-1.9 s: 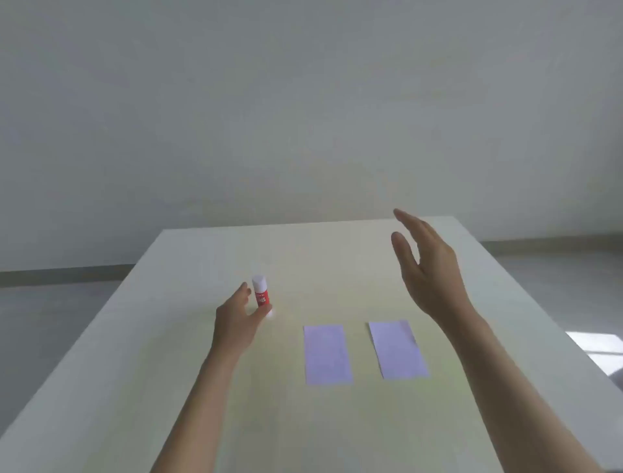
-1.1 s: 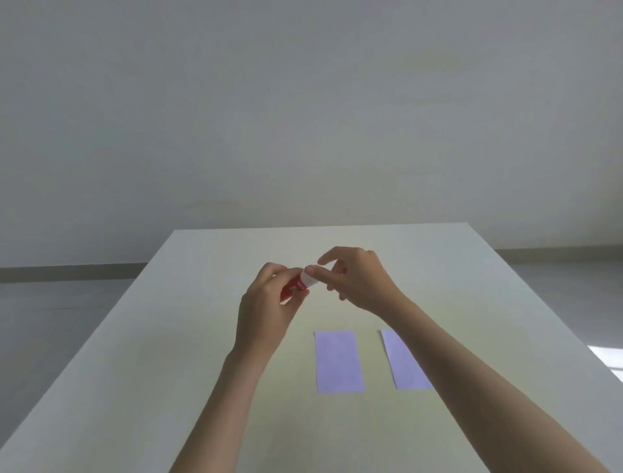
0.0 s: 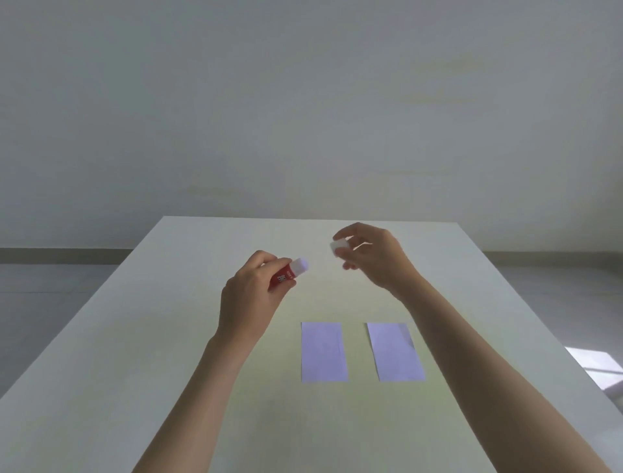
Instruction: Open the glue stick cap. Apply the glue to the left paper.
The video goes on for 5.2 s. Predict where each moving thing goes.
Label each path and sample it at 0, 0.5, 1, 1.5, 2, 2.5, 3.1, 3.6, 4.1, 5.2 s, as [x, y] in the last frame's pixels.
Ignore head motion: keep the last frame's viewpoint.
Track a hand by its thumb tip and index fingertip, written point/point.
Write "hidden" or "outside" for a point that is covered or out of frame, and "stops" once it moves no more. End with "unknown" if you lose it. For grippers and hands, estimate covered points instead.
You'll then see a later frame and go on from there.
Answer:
red and white glue stick: [285, 274] [265, 267] [273, 272] [344, 271] [323, 315] [319, 318] [346, 314] [311, 321] [313, 348] [326, 353]
white glue stick cap: [340, 247] [410, 287] [409, 289] stops
left hand: [292, 279]/[288, 266] [271, 270]/[268, 264] [275, 263]/[272, 262] [313, 323]/[310, 288] [303, 371]/[302, 306] [304, 371]/[292, 300] [303, 370]/[298, 308] [302, 369]/[296, 303] [303, 374]/[300, 316] [301, 371]/[305, 324]
right hand: [335, 249]/[334, 243] [415, 289]/[410, 284] [397, 276]/[409, 243] [346, 273]/[343, 271] [320, 317]/[323, 321] [316, 318]/[319, 321] [344, 315]/[350, 318] [307, 323]/[310, 326] [309, 345]/[315, 351] [324, 354]/[328, 359]

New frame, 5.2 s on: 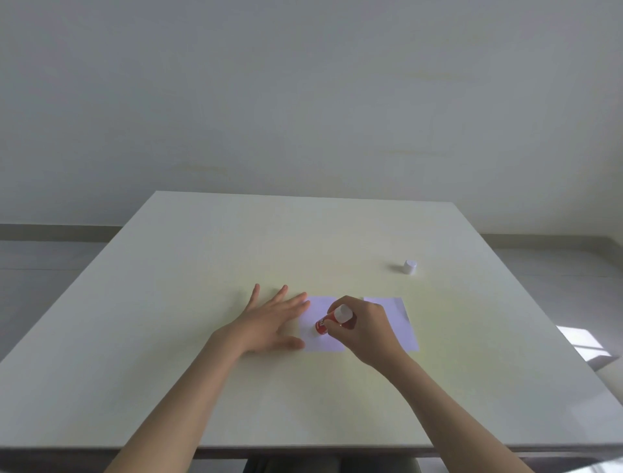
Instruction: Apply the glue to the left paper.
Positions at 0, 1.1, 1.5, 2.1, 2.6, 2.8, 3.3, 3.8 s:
red and white glue stick: [330, 321] [343, 298] [344, 318] [317, 306] [347, 304] [360, 302] [357, 288] [334, 276]
left hand: [304, 339]/[308, 297] [303, 341]/[307, 296] [304, 340]/[307, 297] [304, 341]/[311, 294] [304, 342]/[305, 295] [304, 342]/[305, 295] [305, 338]/[305, 292] [330, 284]/[332, 272]
right hand: [328, 322]/[332, 326] [338, 297]/[341, 299] [339, 316]/[343, 319] [311, 306]/[317, 307] [337, 308]/[347, 309] [353, 304]/[359, 305] [363, 288]/[357, 288] [340, 278]/[331, 280]

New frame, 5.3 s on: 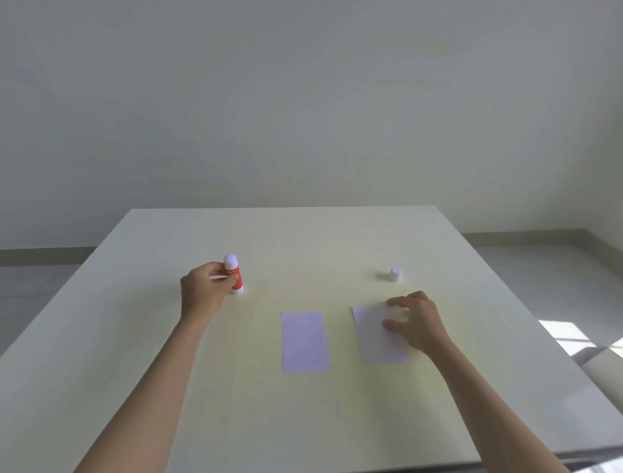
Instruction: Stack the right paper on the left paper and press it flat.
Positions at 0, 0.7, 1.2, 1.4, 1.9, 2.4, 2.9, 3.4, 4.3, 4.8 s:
light purple paper sheet: [381, 335] [382, 330] [316, 321] [309, 330] [292, 333] [295, 328] [299, 338] [301, 343] stops
left hand: [233, 274]/[237, 279] [240, 277]/[229, 265] [292, 301]/[294, 306] [288, 314]/[288, 315] [274, 312]/[277, 318] [277, 314]/[280, 319] [276, 327]/[278, 333] [278, 332]/[282, 338] [280, 333]/[288, 324] [289, 358]/[292, 323]
right hand: [384, 323]/[388, 304] [401, 303]/[397, 302] [340, 279]/[334, 277] [335, 286]/[329, 284] [318, 315]/[320, 320] [324, 317]/[326, 322] [327, 327]/[326, 332] [331, 333]/[329, 338] [333, 335]/[334, 332] [333, 330]/[318, 315]

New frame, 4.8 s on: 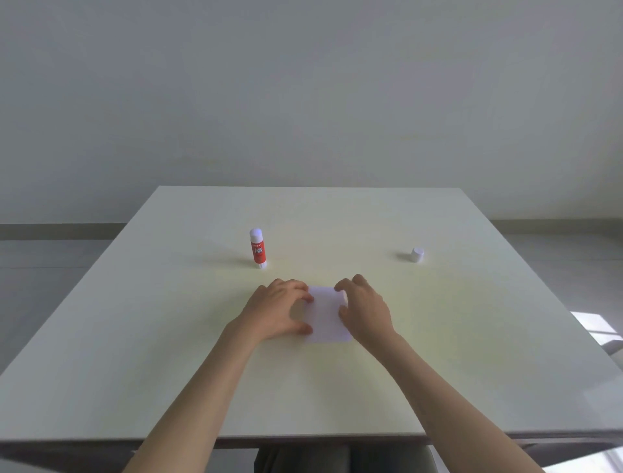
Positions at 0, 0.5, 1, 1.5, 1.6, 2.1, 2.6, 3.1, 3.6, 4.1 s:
right hand: [353, 304]/[338, 290] [353, 299]/[330, 284] [336, 308]/[320, 301] [347, 304]/[333, 304] [354, 303]/[339, 301] [337, 327]/[319, 319] [360, 333]/[350, 335] [326, 332]/[321, 337] [345, 349]/[330, 349] [357, 307]/[341, 304]

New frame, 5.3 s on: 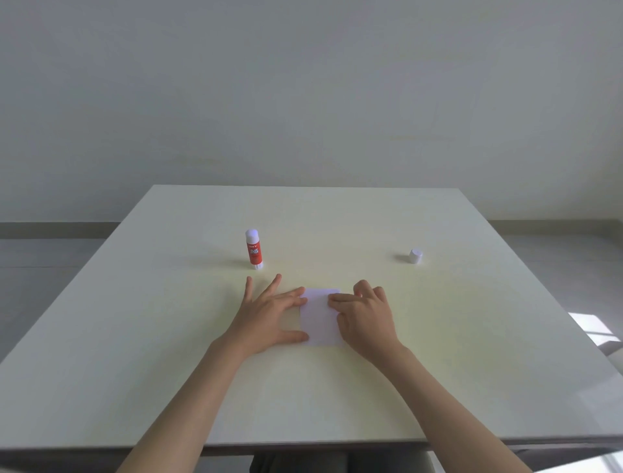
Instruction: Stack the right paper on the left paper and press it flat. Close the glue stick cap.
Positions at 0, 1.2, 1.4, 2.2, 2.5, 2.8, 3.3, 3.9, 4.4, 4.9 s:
red and white glue stick: [254, 250] [254, 250] [254, 250] [254, 250] [254, 250] [256, 250] [259, 244] [311, 245] [311, 249] [311, 267]
white glue stick cap: [416, 257] [416, 257] [416, 257] [416, 257] [416, 257] [415, 255] [405, 251] [345, 232] [340, 245] [335, 262]
left hand: [308, 333]/[307, 292] [309, 332]/[304, 292] [310, 332]/[306, 292] [302, 313]/[303, 293] [250, 251]/[232, 232] [261, 255]/[249, 240] [263, 249]/[262, 250] [315, 250]/[316, 235] [312, 253]/[316, 237] [313, 270]/[315, 254]
right hand: [348, 310]/[334, 309] [359, 347]/[343, 338] [363, 356]/[342, 344] [365, 334]/[347, 319] [410, 254]/[412, 234] [417, 259]/[412, 245] [409, 255]/[407, 247] [344, 238]/[350, 227] [347, 251]/[344, 236] [336, 260]/[337, 257]

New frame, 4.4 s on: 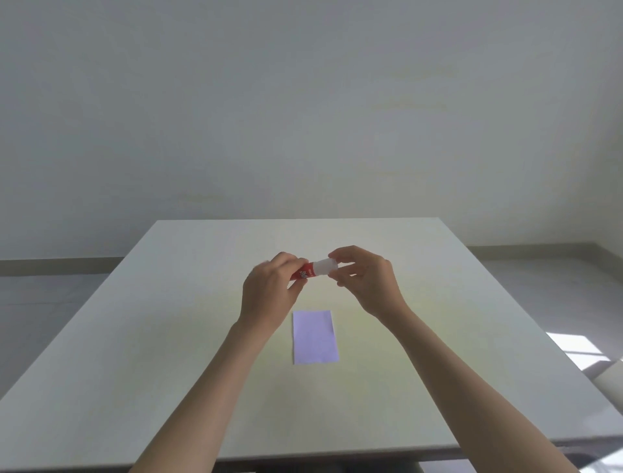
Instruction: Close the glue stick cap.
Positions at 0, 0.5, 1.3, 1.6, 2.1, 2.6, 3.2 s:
red and white glue stick: [302, 272] [302, 288] [301, 289] [302, 290] [272, 270] [250, 274] [251, 282]
white glue stick cap: [325, 266] [323, 283] [320, 281] [320, 281] [272, 254] [249, 259] [250, 266]
left hand: [302, 276]/[306, 261] [304, 292]/[306, 277] [302, 293]/[304, 279] [302, 294]/[305, 280] [274, 276]/[271, 273] [252, 278]/[248, 275] [253, 286]/[248, 283]
right hand: [333, 273]/[330, 260] [324, 282]/[326, 279] [315, 286]/[321, 276] [316, 278]/[327, 285] [334, 276]/[338, 274] [360, 287]/[361, 283] [362, 295]/[362, 292]

